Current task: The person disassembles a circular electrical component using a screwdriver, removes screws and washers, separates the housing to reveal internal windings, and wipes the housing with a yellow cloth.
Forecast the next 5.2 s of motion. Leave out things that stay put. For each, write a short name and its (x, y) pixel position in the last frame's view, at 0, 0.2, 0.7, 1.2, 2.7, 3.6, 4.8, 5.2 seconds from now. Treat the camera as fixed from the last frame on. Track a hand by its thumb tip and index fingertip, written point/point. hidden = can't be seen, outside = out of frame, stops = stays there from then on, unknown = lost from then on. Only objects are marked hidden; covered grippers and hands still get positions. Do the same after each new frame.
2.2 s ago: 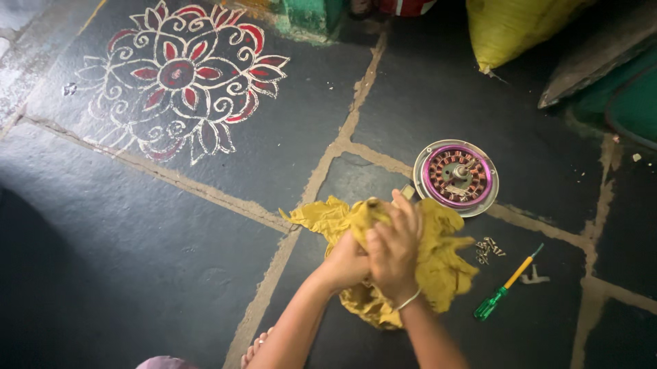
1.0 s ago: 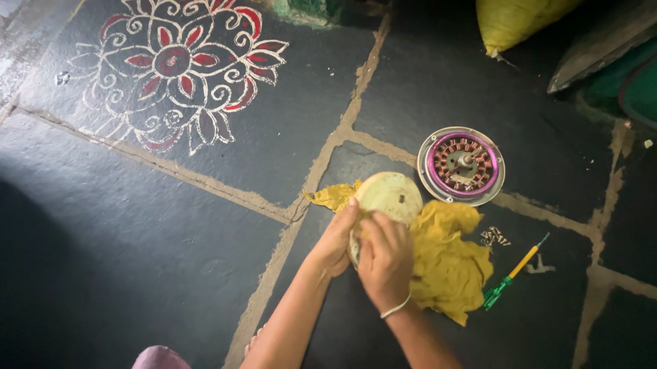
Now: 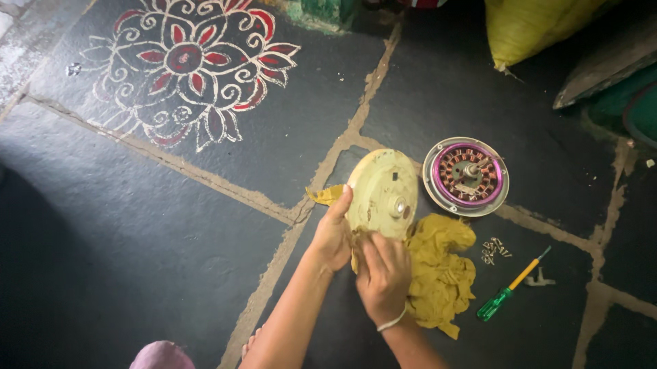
cream round housing cover: (383, 200) (381, 202) (379, 189) (369, 196) (356, 162) (342, 155) (339, 158) (341, 162)
yellow cloth: (431, 269) (432, 252) (427, 260) (422, 271) (365, 287) (378, 225) (387, 220) (384, 220)
left hand: (346, 190)/(377, 190) (360, 196)/(382, 197) (354, 185)/(374, 177) (344, 194)/(354, 182) (326, 150)/(326, 155) (352, 161)/(341, 139) (350, 166)/(342, 147) (350, 170)/(344, 152)
right hand: (361, 243)/(365, 232) (380, 202)/(382, 190) (368, 219)/(373, 210) (363, 248)/(362, 237) (407, 232)/(406, 227) (363, 168)/(365, 161) (366, 160)/(364, 155) (363, 160)/(360, 156)

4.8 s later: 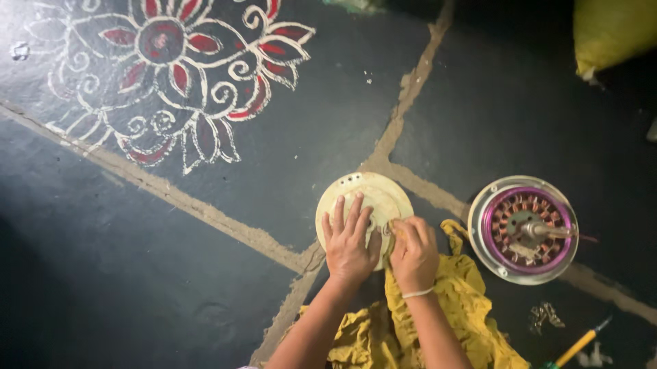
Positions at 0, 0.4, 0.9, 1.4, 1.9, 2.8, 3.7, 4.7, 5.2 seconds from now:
cream round housing cover: (364, 220) (366, 222) (364, 224) (367, 227) stops
yellow cloth: (426, 318) (422, 317) (420, 305) (427, 308) (431, 319) (443, 315) (450, 329) (434, 322) (426, 289)
right hand: (399, 226)/(397, 220) (395, 227)/(392, 220) (394, 214)/(392, 208) (388, 226)/(382, 221) (391, 235)/(386, 229) (397, 222)/(394, 216) (420, 243)/(419, 236) (410, 225)/(408, 222) (396, 190)/(389, 188)

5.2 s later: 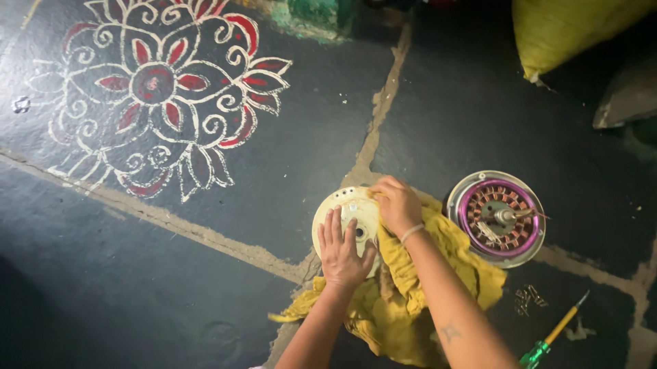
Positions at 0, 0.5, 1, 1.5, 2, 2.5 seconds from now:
yellow cloth: (416, 282) (429, 274) (430, 277) (437, 274) (436, 258) (427, 250)
right hand: (379, 193)/(373, 191) (388, 206)/(382, 201) (380, 201)/(375, 196) (380, 200)/(373, 196) (366, 197)/(363, 191) (340, 197)/(339, 195)

